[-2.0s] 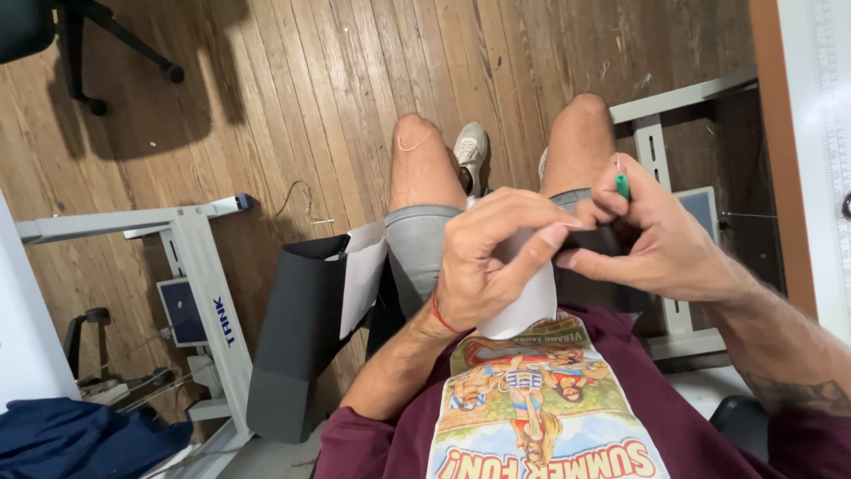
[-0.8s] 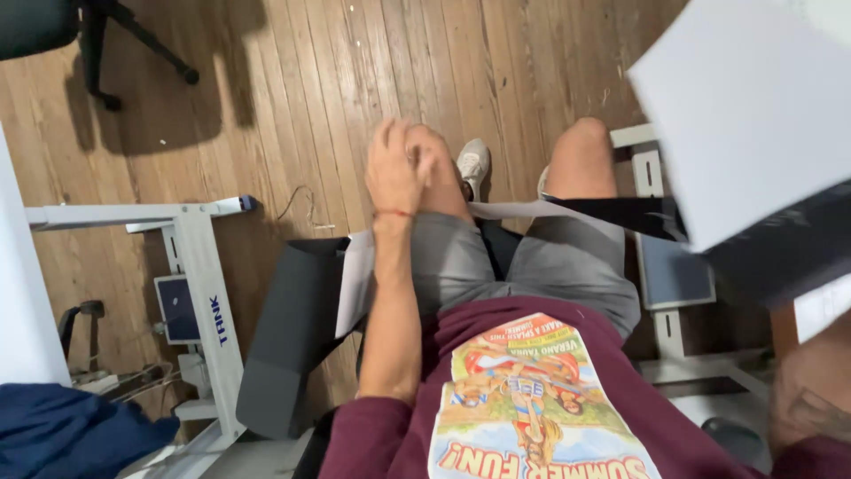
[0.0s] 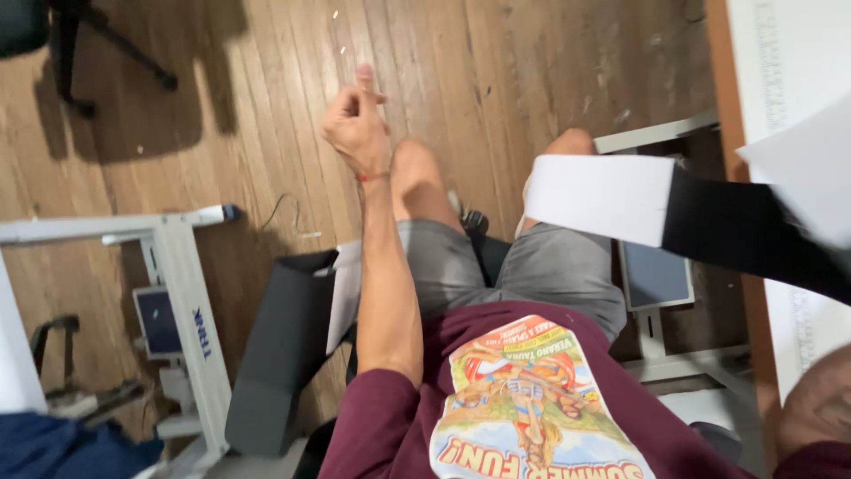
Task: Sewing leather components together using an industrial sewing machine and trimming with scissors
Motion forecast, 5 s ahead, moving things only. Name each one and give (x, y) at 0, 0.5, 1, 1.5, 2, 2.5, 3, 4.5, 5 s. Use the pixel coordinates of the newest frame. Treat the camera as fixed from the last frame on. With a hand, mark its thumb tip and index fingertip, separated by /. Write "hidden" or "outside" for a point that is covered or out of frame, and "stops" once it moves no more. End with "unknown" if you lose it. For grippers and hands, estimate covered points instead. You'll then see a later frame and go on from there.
black and white leather strip: (699, 209) (649, 170) (590, 188) (580, 199) (604, 192) (583, 213) (593, 263) (527, 259) (510, 246)
green seam ripper: hidden (843, 28) (753, 205) (795, 196) (702, 171) (769, 100) (712, 65) hidden hidden
left hand: (371, 74)/(382, 100) (581, 151)/(614, 102) (591, 174)/(599, 136) (566, 180)/(590, 164) (562, 192)/(589, 162) (561, 191)/(572, 178) (573, 219)/(592, 193) (514, 208)/(516, 203) (458, 201)/(456, 208)

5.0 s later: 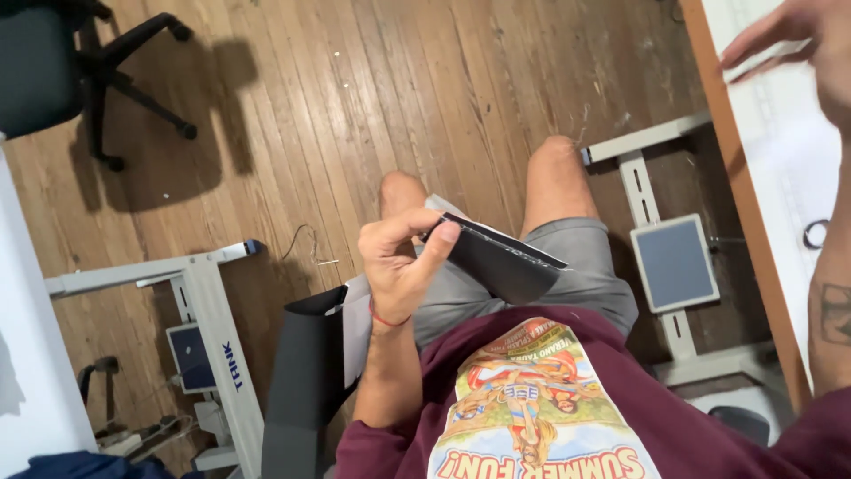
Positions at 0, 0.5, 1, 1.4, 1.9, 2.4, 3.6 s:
black and white leather strip: (505, 263) (546, 290) (625, 245) (659, 283) (665, 342) (704, 386) (725, 423)
left hand: (453, 225)/(452, 232) (498, 242)/(494, 246) (564, 198)/(569, 194) (605, 238)/(596, 223) (644, 305)/(616, 284) (692, 342)/(664, 321) (699, 376)/(693, 363)
right hand: (783, 7)/(730, 68) (699, 85)/(679, 118) outside/(845, 374) outside outside outside outside

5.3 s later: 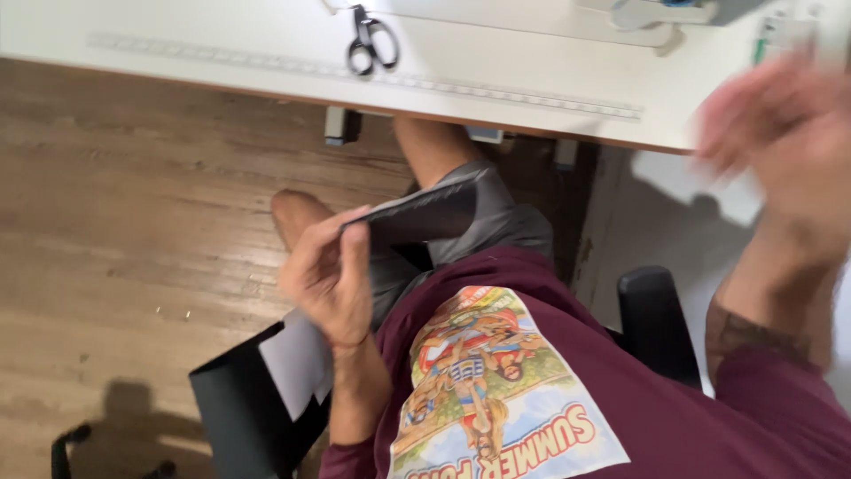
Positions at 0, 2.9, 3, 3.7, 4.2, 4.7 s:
black and white leather strip: (419, 216) (452, 24) (431, 30) (480, 11) (487, 13) (506, 14)
left hand: (353, 223)/(358, 215) outside outside (309, 7)/outside (363, 55)/(370, 8) (379, 49)/outside
right hand: (781, 62)/(714, 108) (528, 35)/(579, 9) (486, 38)/outside (345, 83)/(342, 23) (350, 88)/(355, 24) (364, 97)/(372, 28)

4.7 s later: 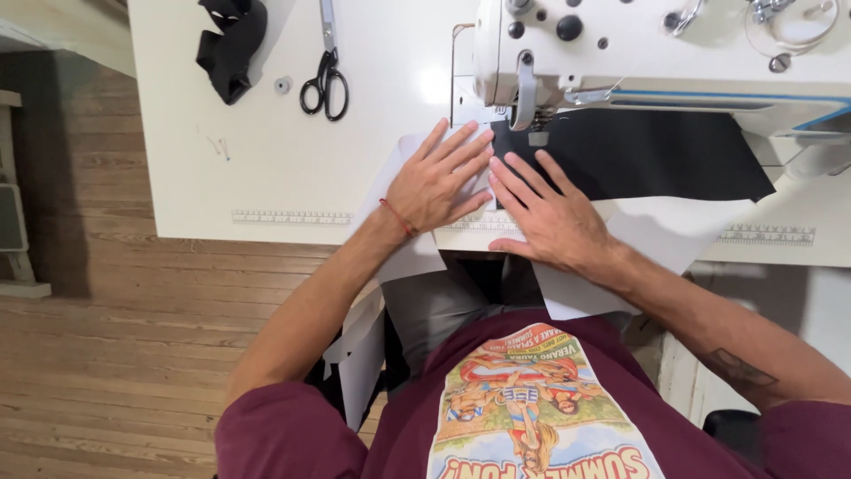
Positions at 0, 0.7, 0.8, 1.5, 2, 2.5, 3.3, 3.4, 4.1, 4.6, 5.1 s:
black and white leather strip: (638, 157) (639, 159) (636, 163) (634, 151) (652, 150) (616, 147) (627, 145) stops
left hand: (496, 194)/(501, 146) (492, 191)/(505, 137) (491, 188)/(505, 130) (492, 178)/(502, 120) (494, 175)/(504, 116) (496, 175)/(505, 118) (497, 177)/(507, 122) (497, 177)/(507, 122) (496, 179)/(508, 124) (495, 178)/(506, 120) (494, 174)/(500, 110)
right hand: (487, 241)/(488, 176) (483, 240)/(491, 167) (486, 235)/(494, 162) (486, 225)/(496, 152) (564, 119)/(566, 123) (665, 146)/(681, 129) (720, 196)/(772, 145) (722, 195)/(771, 145) (725, 193)/(779, 141) (503, 189)/(502, 150) (499, 205)/(500, 168)

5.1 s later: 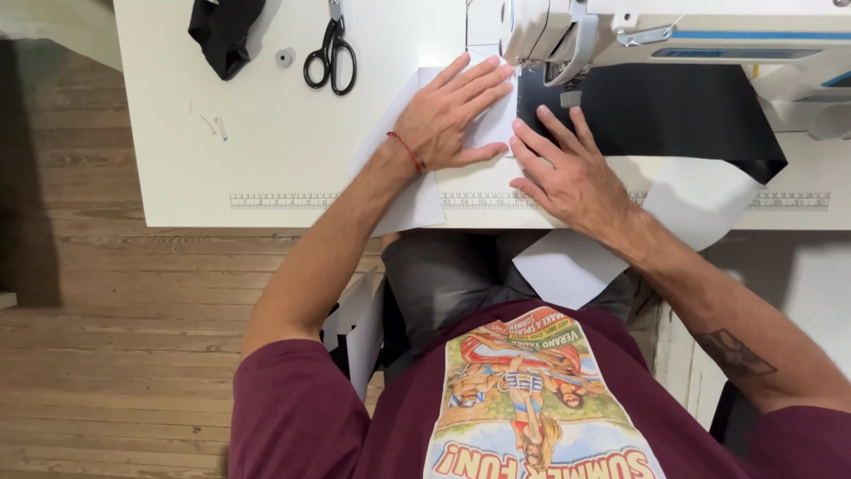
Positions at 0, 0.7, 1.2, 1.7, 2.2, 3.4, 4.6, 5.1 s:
black and white leather strip: (652, 110) (653, 108) (653, 103) (655, 101) (657, 92) (678, 85) (685, 110) (689, 107)
left hand: (509, 150)/(514, 84) (511, 142)/(516, 77) (511, 134)/(512, 71) (517, 115)/(509, 66) (519, 106)/(499, 66) (515, 83)/(512, 39) (505, 65)/(490, 35) (511, 67)/(491, 39)
right hand: (513, 183)/(514, 144) (504, 188)/(515, 138) (505, 182)/(516, 136) (512, 177)/(516, 131) (510, 177)/(518, 119) (516, 153)/(525, 93) (770, 172)/(816, 132) (754, 166)/(827, 119)

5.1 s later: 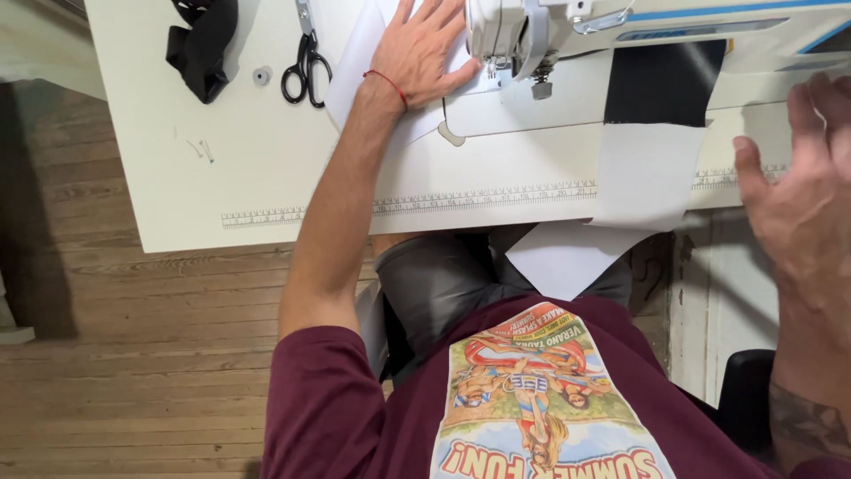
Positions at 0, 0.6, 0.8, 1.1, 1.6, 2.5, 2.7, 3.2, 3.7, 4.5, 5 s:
black and white leather strip: (662, 82) (654, 72) (651, 70) (649, 77) (640, 86) outside outside (423, 10) outside (570, 91) outside
black-handled scissors: (307, 43) (307, 43) (308, 23) (289, 14) (270, 33) (433, 123) (429, 108) (464, 183) (713, 115) (703, 70) (703, 70)
left hand: (481, 59)/(460, 33) (483, 44)/outside (482, 41)/outside (479, 17)/outside outside outside outside (370, 15)/(356, 15) outside outside outside
right hand: (731, 135)/(799, 81) (338, 97)/(336, 100) (303, 73)/(303, 77) (309, 55)/(311, 57) (340, 61)/(295, 12) (442, 130)/(420, 168) (434, 112)/(418, 148) (473, 223)/(479, 222) (692, 166)/(727, 109) (583, 122)/(640, 80) (598, 101)/(583, 72)

